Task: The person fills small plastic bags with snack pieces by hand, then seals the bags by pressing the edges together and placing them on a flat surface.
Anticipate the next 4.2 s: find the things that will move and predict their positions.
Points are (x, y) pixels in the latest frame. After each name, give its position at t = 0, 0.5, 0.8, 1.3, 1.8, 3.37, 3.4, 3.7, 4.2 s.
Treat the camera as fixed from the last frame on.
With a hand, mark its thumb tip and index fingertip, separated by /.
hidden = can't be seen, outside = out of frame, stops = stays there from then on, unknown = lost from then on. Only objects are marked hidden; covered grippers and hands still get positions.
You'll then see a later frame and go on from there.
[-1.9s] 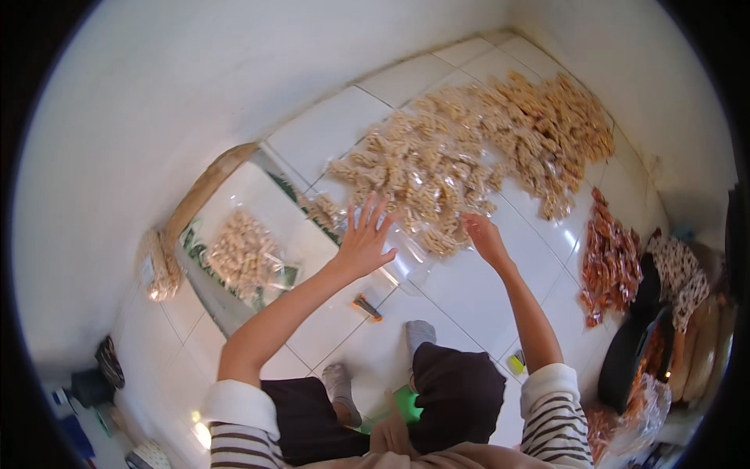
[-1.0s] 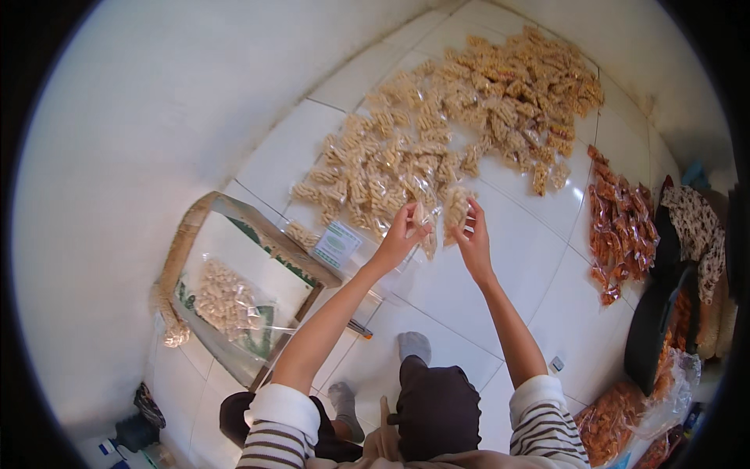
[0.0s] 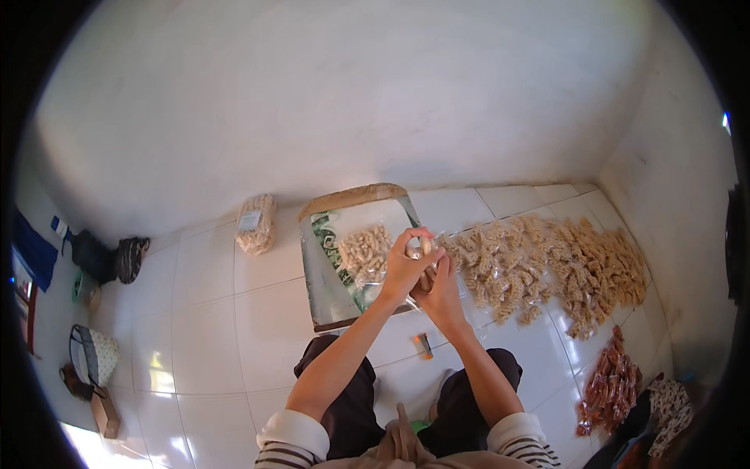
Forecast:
bunch of small pale snack packets: (423, 254) (405, 266) (401, 278) (452, 300) (413, 344) (364, 282) stops
left hand: (440, 253)/(428, 233) (402, 234)/(391, 231) (398, 244)/(389, 246) (407, 318)/(398, 296) (394, 312)/(395, 298) (378, 287)/(352, 284) (377, 287)/(354, 284) (379, 289)/(349, 287) (376, 288)/(348, 280)
right hand: (411, 285)/(437, 244) (394, 284)/(416, 239) (398, 294)/(410, 256) (447, 305)/(463, 295) (414, 346)/(418, 341) (366, 294)/(373, 281) (366, 294)/(374, 280) (371, 304)/(380, 281) (383, 282)/(393, 265)

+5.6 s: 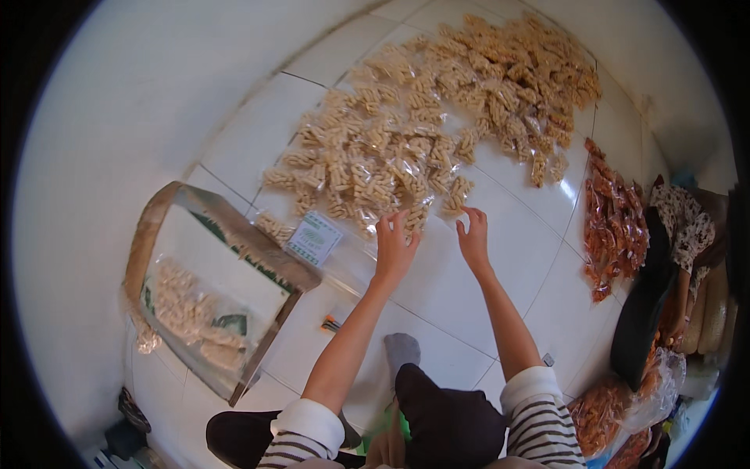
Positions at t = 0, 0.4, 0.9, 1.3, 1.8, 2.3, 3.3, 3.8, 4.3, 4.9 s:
bunch of small pale snack packets: (436, 208) (433, 203) (420, 228) (296, 329) (176, 420) (172, 429) (198, 410) (306, 366) (282, 346) (278, 339)
left hand: (418, 234)/(407, 210) (422, 232)/(417, 205) (413, 230)/(401, 210) (164, 376)/(227, 238) (155, 409)/(129, 337) (137, 388)/(140, 375) (153, 391)/(166, 347) (260, 340)/(243, 323) (252, 325)/(238, 313) (248, 313)/(246, 304)
right hand: (458, 223)/(461, 206) (445, 218)/(452, 202) (436, 246)/(443, 217) (302, 358)/(324, 228) (226, 424)/(163, 378) (201, 433)/(152, 394) (223, 412)/(200, 368) (308, 363)/(315, 345) (285, 345)/(300, 327) (282, 341)/(296, 319)

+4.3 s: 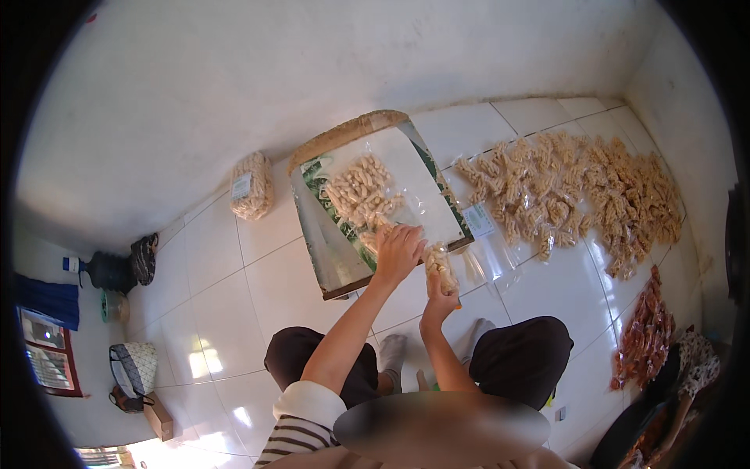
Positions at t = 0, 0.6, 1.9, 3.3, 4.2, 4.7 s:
bunch of small pale snack packets: (439, 267) (439, 261) (398, 229) (402, 226) hidden hidden
bunch of small pale snack packets: hidden hidden hidden (539, 226) (552, 212) (487, 206)
left hand: (424, 241)/(422, 225) (424, 232)/(423, 226) (378, 201)/(376, 183) (527, 232)/(531, 202) (546, 204)/(544, 203) (456, 176)/(492, 181)
right hand: (436, 270)/(446, 268) (432, 267)/(449, 260) (399, 252)/(418, 226) (548, 255)/(550, 249) (552, 229)/(561, 207) (469, 270)/(489, 197)

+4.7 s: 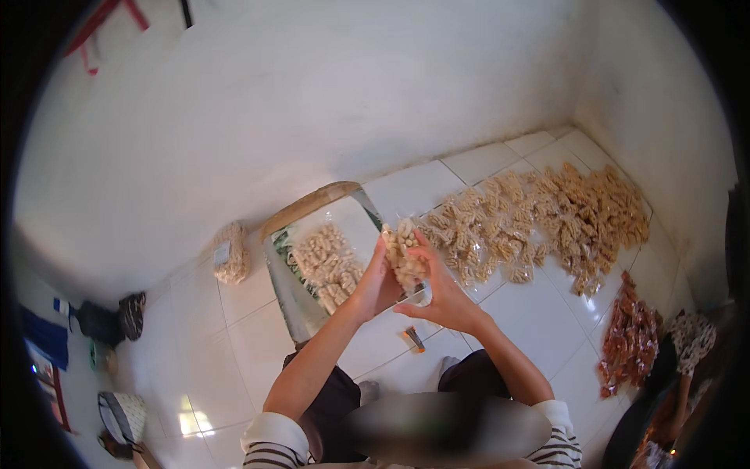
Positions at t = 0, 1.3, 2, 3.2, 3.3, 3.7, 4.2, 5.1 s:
bunch of small pale snack packets: (405, 254) (409, 282) (401, 322) (393, 313) (390, 311) (397, 296) (379, 316) (375, 293)
left hand: (380, 234)/(418, 233) (373, 298)/(350, 265) (377, 305)/(375, 287) (363, 291)/(365, 287) (366, 291)/(367, 286) (363, 291)/(363, 287) (365, 292)/(370, 281) (362, 276)/(358, 255)
right hand: (401, 308)/(410, 247) (408, 291)/(428, 274) (398, 326)/(406, 312) (397, 327)/(400, 303) (394, 324)/(396, 299) (395, 308)/(405, 287) (381, 330)/(386, 306) (373, 308)/(384, 284)

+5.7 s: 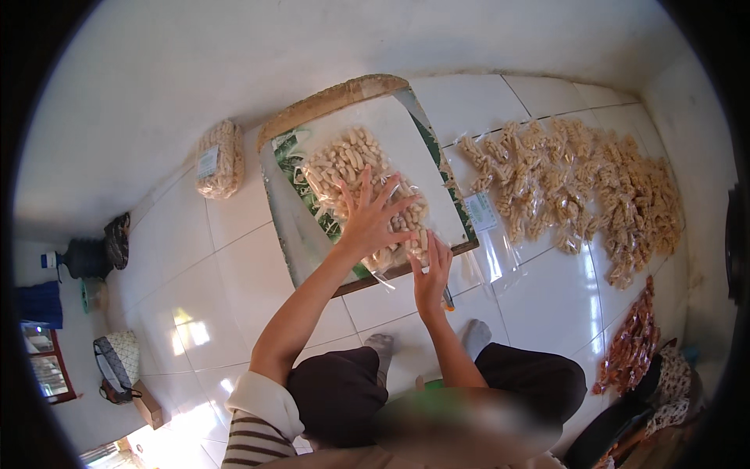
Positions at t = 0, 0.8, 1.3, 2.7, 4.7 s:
large clear plastic bag of snack packets: (366, 191) (358, 194) (356, 194) (359, 197) (350, 191)
left hand: (415, 237)/(415, 196) (407, 226)/(403, 187) (408, 219)/(400, 182) (372, 187)/(377, 168) (401, 209)/(388, 174)
right hand: (411, 255)/(430, 231) (419, 216)/(422, 204) (425, 224)/(430, 212) (407, 251)/(410, 251) (410, 236)/(410, 215)

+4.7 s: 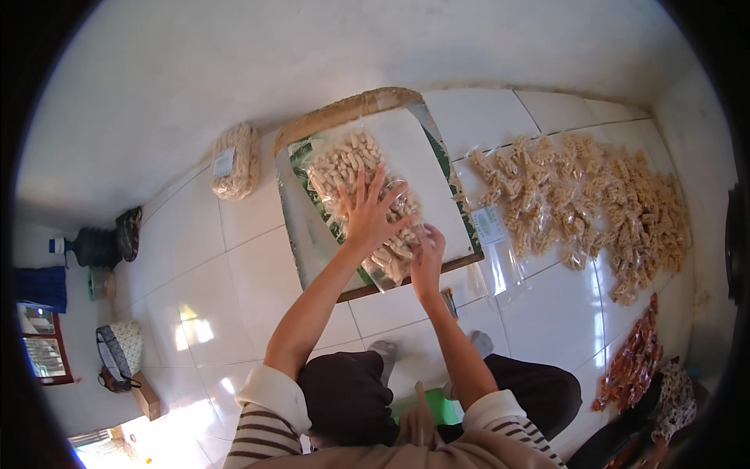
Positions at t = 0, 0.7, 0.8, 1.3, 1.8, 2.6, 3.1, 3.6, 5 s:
left hand: (414, 219)/(404, 184) (335, 225)/(319, 222) (348, 230)/(334, 227) (364, 232)/(349, 226) (358, 218)/(362, 220) (362, 227)/(374, 234) (363, 227)/(376, 236) (369, 230)/(378, 233) (384, 215)/(347, 180)
right hand: (422, 246)/(423, 225) (409, 283)/(411, 263) (408, 281)/(407, 262) (391, 265)/(387, 244) (390, 266)/(392, 246) (390, 273)/(384, 254) (386, 268)/(377, 250) (392, 267)/(395, 259) (388, 268)/(392, 261)

